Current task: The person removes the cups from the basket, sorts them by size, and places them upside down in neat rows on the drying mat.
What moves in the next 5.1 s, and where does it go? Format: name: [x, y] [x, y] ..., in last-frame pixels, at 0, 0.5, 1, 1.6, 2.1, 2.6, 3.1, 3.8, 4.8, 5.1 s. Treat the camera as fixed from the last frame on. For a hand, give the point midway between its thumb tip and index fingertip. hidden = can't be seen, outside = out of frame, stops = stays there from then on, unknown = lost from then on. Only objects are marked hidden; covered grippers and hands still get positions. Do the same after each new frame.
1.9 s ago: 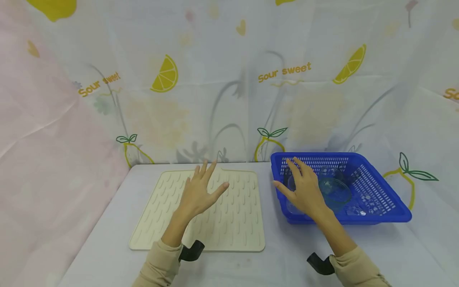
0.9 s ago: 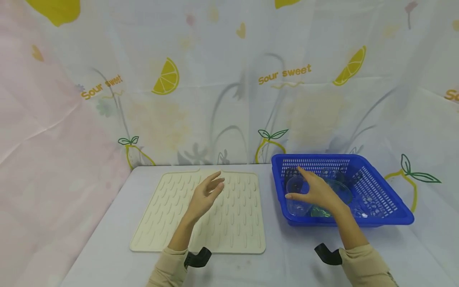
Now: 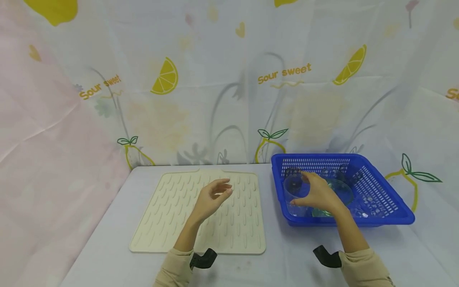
tall clear cup: [296, 195] [298, 181] [268, 182] [248, 189] [248, 187] [244, 188] [254, 186] [252, 183] [247, 177] [243, 175]
left hand: [227, 186] [233, 183] [254, 176] [249, 180] [246, 175] [230, 176] [230, 193] [245, 203] [187, 216] [148, 229]
right hand: [293, 187] [298, 169] [266, 172] [248, 180] [241, 205] [255, 203] [277, 179] [253, 162] [240, 162] [236, 160]

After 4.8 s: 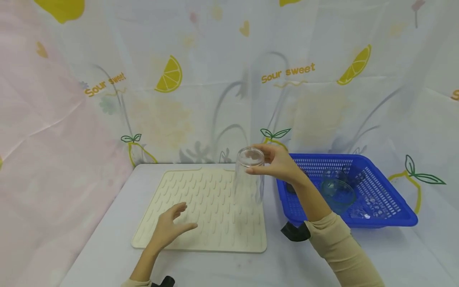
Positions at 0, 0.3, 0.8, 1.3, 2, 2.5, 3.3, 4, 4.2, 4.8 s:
tall clear cup: [250, 175] [246, 174] [239, 169] [226, 168] [203, 166] [194, 167] [181, 173] [178, 175] stops
left hand: [189, 214] [151, 226] [140, 234] [144, 238] unknown
right hand: [242, 161] [238, 159] [234, 153] [220, 150] [193, 150] [184, 151] [174, 159] [169, 162] stops

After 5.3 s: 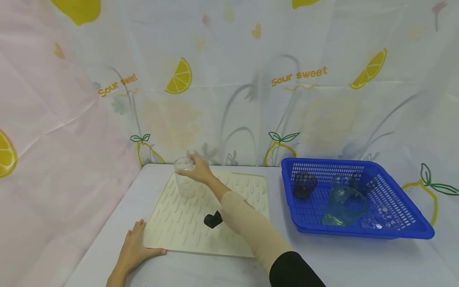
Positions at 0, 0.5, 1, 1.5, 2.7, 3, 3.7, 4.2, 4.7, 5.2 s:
right hand: [179, 163] [192, 162] [207, 166] [222, 173] [280, 190] [301, 192] [348, 191] [352, 192] [345, 199] [344, 199]

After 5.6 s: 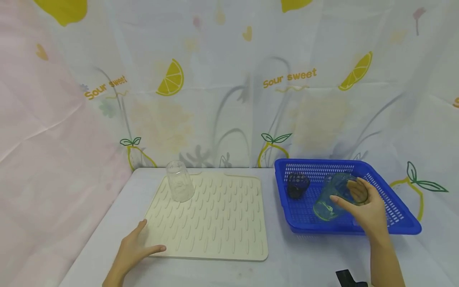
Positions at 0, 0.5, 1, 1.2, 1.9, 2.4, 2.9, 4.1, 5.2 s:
tall translucent green cup: [339, 198] [337, 191] [323, 191] [315, 190] [282, 192] [263, 200] [253, 206] [251, 198] [258, 200]
left hand: [150, 234] [176, 222] [197, 213] [205, 209] [235, 198] [247, 196] [250, 198] [249, 187] [230, 200]
right hand: [345, 187] [339, 181] [323, 178] [315, 178] [280, 182] [260, 190] [253, 192] [237, 222] [280, 200]

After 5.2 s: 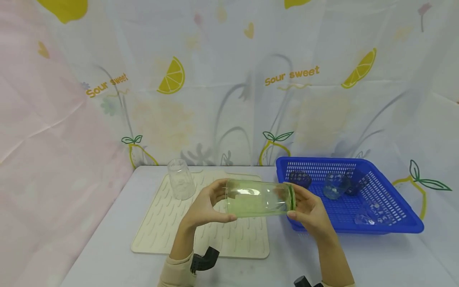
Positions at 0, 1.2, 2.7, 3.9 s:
tall translucent green cup: [260, 199] [263, 200] [244, 189] [223, 182]
left hand: [231, 199] [253, 219] [180, 240] [139, 248]
right hand: [281, 199] [266, 184] [235, 177] [214, 169]

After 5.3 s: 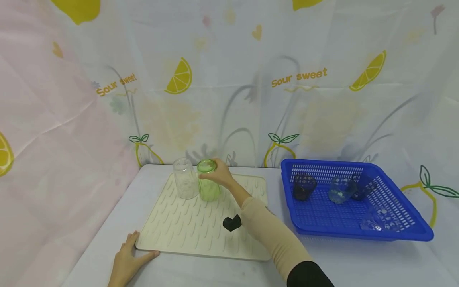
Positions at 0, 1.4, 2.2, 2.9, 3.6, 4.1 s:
right hand: [199, 169] [224, 168] [269, 168] [301, 174] [302, 183] [302, 184]

